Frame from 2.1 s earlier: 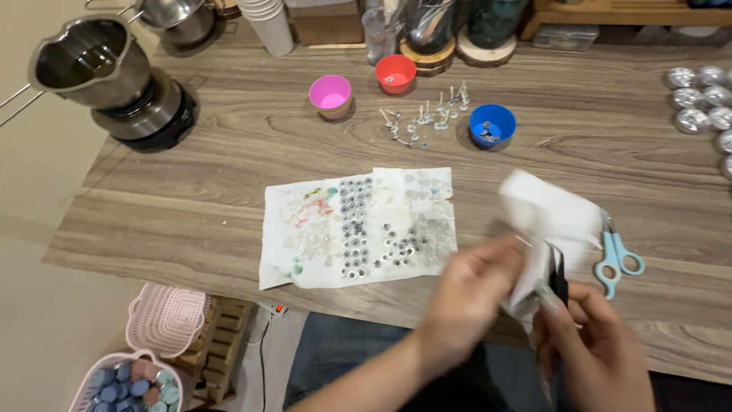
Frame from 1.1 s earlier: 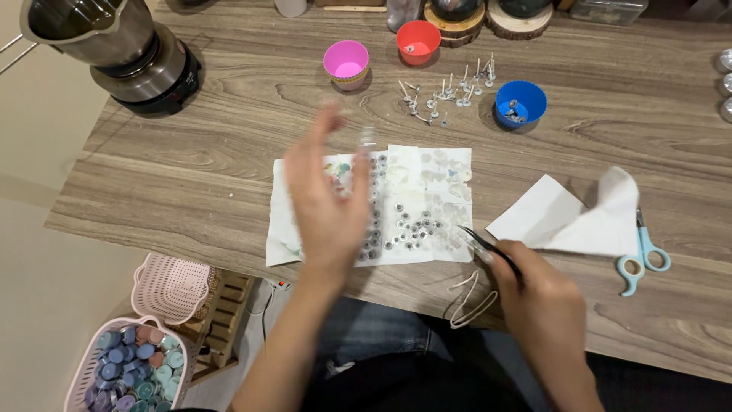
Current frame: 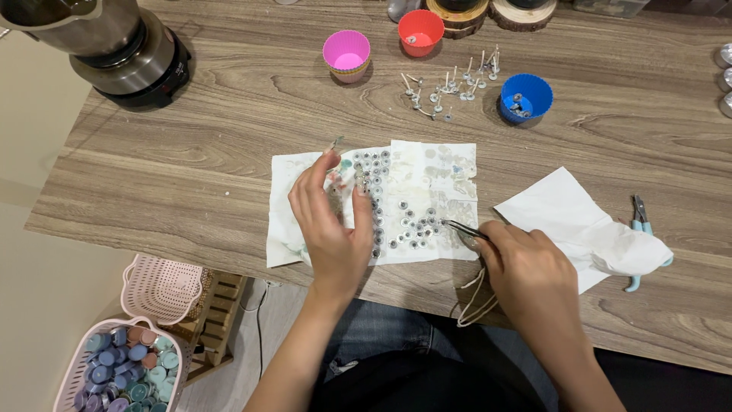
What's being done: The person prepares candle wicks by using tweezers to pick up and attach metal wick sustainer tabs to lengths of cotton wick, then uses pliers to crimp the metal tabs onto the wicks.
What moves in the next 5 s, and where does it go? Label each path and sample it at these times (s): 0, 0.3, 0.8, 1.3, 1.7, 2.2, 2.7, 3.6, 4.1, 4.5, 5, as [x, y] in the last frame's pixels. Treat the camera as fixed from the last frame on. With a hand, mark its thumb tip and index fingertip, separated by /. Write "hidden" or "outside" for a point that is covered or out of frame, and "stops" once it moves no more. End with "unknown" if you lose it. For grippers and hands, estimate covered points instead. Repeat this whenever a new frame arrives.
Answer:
black tweezers: [467, 230] [484, 228] [539, 244] [521, 265] [549, 267] [586, 271] [575, 264] [576, 263] [502, 243] [496, 240] [515, 279]
length of cotton wick: [475, 301] [475, 301] [475, 301] [475, 301] [475, 301] [473, 317] [474, 320] [469, 330] [482, 289] [478, 294] [484, 337]
small metal wick tab: [444, 222] [451, 211] [530, 210] [508, 232] [438, 203] [466, 215] [485, 225] [487, 230] [474, 219] [478, 222] [513, 244]
left hand: [358, 193]/[329, 157] [380, 198]/[357, 162] [448, 227]/[455, 202] [499, 239]/[507, 220] [426, 207]/[439, 193] [441, 218]/[467, 206] [459, 236]/[482, 215] [471, 242]/[484, 220] [449, 224]/[471, 208] [467, 236]/[483, 217] [508, 273]/[504, 205]
right hand: [479, 242]/[489, 236] [485, 238]/[491, 234] [548, 257]/[529, 274] [533, 269]/[511, 286] [513, 307]/[523, 266] [526, 266]/[514, 261] [513, 266]/[501, 280] [521, 263]/[503, 283] [504, 259]/[511, 261] [502, 256]/[509, 266] [519, 267]/[504, 299]

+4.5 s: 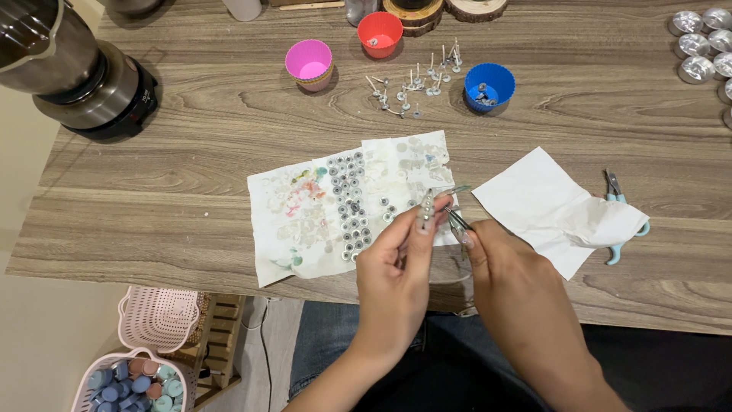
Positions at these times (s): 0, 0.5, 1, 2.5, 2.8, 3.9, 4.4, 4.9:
black tweezers: [460, 222] [485, 258] hidden hidden [510, 186] [472, 168] stops
length of cotton wick: [457, 278] [469, 319] [480, 310] [427, 317] [463, 290] [470, 272] [469, 290] [450, 291]
small metal wick tab: [440, 207] [482, 225] [502, 260] [443, 213] [439, 202] [433, 203] [442, 200] [444, 201]
left hand: [428, 221]/[445, 201] [462, 250]/[453, 187] [463, 263]/[497, 259] [419, 221]/[441, 206] [413, 216]/[436, 197] [409, 213]/[434, 200] [421, 223]/[443, 201] [433, 229]/[445, 198]
right hand: [469, 237]/[478, 246] [491, 247]/[480, 279] [496, 276]/[468, 266] [503, 227]/[475, 237] [510, 193]/[517, 179] [503, 214]/[509, 208] [480, 211]/[482, 213] [473, 196]/[477, 201]

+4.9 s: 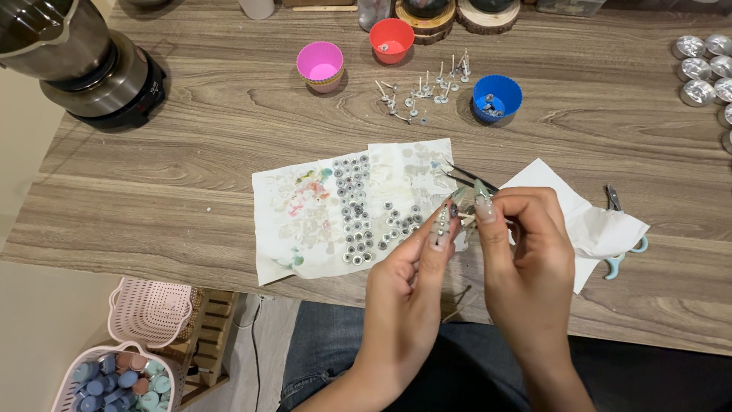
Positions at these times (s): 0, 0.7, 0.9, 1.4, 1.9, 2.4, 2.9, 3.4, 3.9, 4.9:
black tweezers: [471, 180] [471, 180] [471, 180] [471, 180] [471, 180] [471, 180] [471, 180] [471, 180] [482, 171] [445, 227]
length of cotton wick: [460, 300] [463, 296] [465, 296] [468, 298] [516, 302] [497, 304] [458, 292] [471, 279] [500, 276] [459, 313]
small metal wick tab: [453, 211] [460, 212] [461, 211] [464, 213] [509, 102] hidden hidden hidden hidden hidden
left hand: [443, 237]/[454, 207] [453, 246]/[457, 208] [455, 248]/[458, 207] [449, 232]/[452, 204] [506, 98]/[500, 90] [385, 197]/[376, 177] [383, 201]/[374, 194] [377, 192]/[369, 187] [403, 216]/[423, 220] [394, 207]/[426, 201]
right hand: [482, 207]/[485, 212] [488, 206]/[490, 214] [489, 204]/[494, 214] [487, 207]/[487, 215] [596, 194]/[582, 196] [505, 202]/[493, 218] [452, 209]/[443, 227] [481, 199]/[467, 204] [490, 194]/[506, 173] [468, 258]/[471, 245]

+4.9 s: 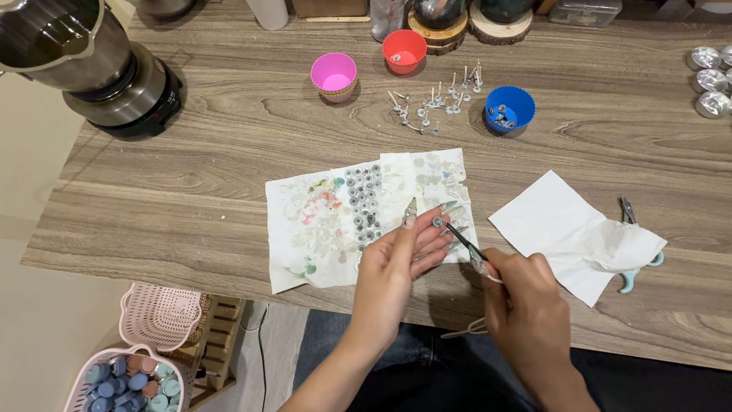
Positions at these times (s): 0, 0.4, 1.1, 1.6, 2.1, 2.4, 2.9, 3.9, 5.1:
black tweezers: [462, 240] [464, 242] [481, 258] [479, 283] [483, 290] [484, 280] [495, 214] [496, 207] [496, 207]
length of cotton wick: [475, 326] [471, 330] [493, 344] [505, 351] [511, 351] [512, 344] [505, 314] [462, 319] [469, 301]
small metal wick tab: [438, 222] [440, 219] [468, 231] [452, 241] [447, 254] [429, 246] [432, 231] [447, 238] [458, 243]
left hand: [410, 219]/[440, 213] [432, 231]/[442, 209] [431, 233]/[458, 226] [435, 245]/[451, 242] [428, 247]/[456, 250] [424, 246]/[449, 246] [422, 230]/[441, 226] [431, 240]/[453, 238] [449, 249]/[472, 247]
right hand: [483, 270]/[486, 257] [476, 270]/[482, 255] [492, 267]/[496, 304] [485, 274]/[489, 301] [489, 279]/[499, 316] [494, 279]/[489, 303] [502, 222]/[522, 225] [486, 254]/[522, 203] [487, 254]/[536, 210]

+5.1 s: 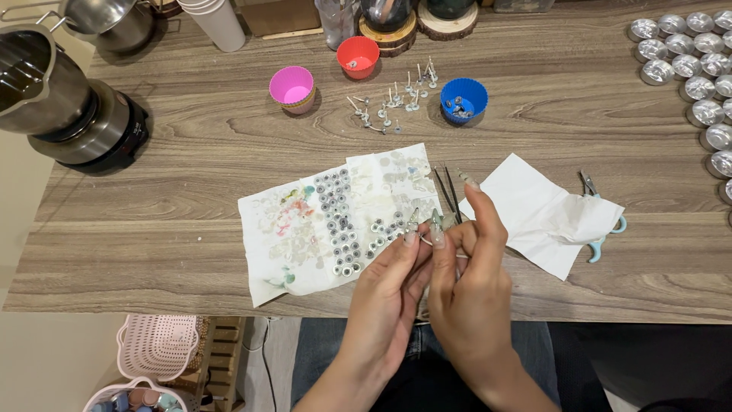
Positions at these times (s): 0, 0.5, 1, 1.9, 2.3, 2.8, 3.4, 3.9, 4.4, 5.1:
length of cotton wick: [429, 286] [443, 246] [435, 244] [454, 247] [439, 276] [436, 285] [443, 296] [461, 283] [454, 279] [445, 275]
light blue scissor-style pliers: [591, 195] [591, 195] [591, 195] [591, 195] [591, 195] [591, 195] [591, 195] [591, 195] [605, 214] [483, 289]
small metal wick tab: [417, 232] [417, 231] [418, 230] [431, 235] [427, 230] [427, 234] [450, 242] [445, 224] [439, 214] [442, 216]
left hand: [409, 239]/[433, 235] [407, 238]/[436, 231] [406, 237]/[437, 232] [417, 243]/[445, 237] [417, 238]/[434, 228] [419, 241]/[438, 233] [441, 251]/[447, 235] [435, 231]/[439, 217] [430, 219]/[444, 210] [431, 216]/[445, 207]
right hand: [443, 239]/[480, 191] [442, 236]/[485, 196] [439, 238]/[489, 198] [446, 237]/[501, 201] [454, 233]/[485, 187] [447, 229]/[479, 179] [457, 232]/[489, 168] [527, 221]/[549, 181] [596, 233]/[633, 199] [526, 301]/[446, 294]

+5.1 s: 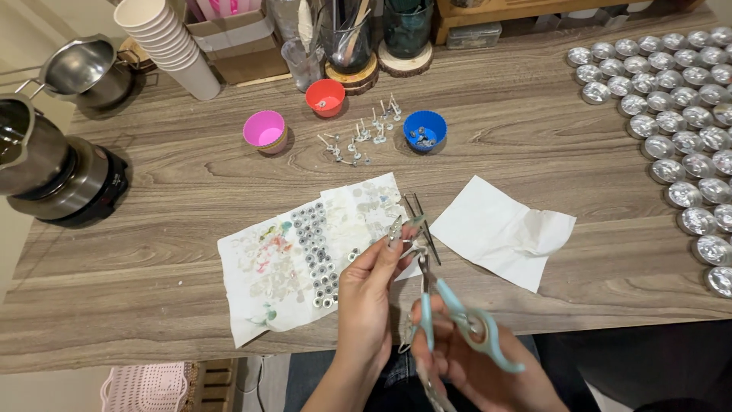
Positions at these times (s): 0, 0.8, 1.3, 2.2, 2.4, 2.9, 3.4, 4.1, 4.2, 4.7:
length of cotton wick: [408, 298] [405, 300] [410, 303] [412, 308] [405, 299] [417, 297] [417, 300] [391, 306] [391, 307] [409, 297]
light blue scissor-style pliers: [448, 307] [427, 302] [443, 259] [497, 205] [485, 214] [477, 216] stops
small metal wick tab: [406, 241] [408, 238] [323, 158] [313, 173] stops
left hand: [394, 243]/[408, 232] [395, 244]/[405, 237] [316, 159]/[315, 149] [332, 243]/[335, 236] [417, 308]/[408, 306] [415, 306]/[418, 301] [336, 275]/[318, 275] [334, 277]/[324, 277] [340, 279]/[323, 279] [351, 230]/[342, 235]
right hand: [484, 314]/[416, 316] [424, 314]/[406, 302] [441, 271]/[435, 240] [496, 224]/[507, 171] [485, 230]/[486, 182] [435, 268]/[430, 272] [435, 239]/[433, 222] [394, 251]/[390, 232] [393, 249]/[390, 232] [424, 225]/[420, 209]

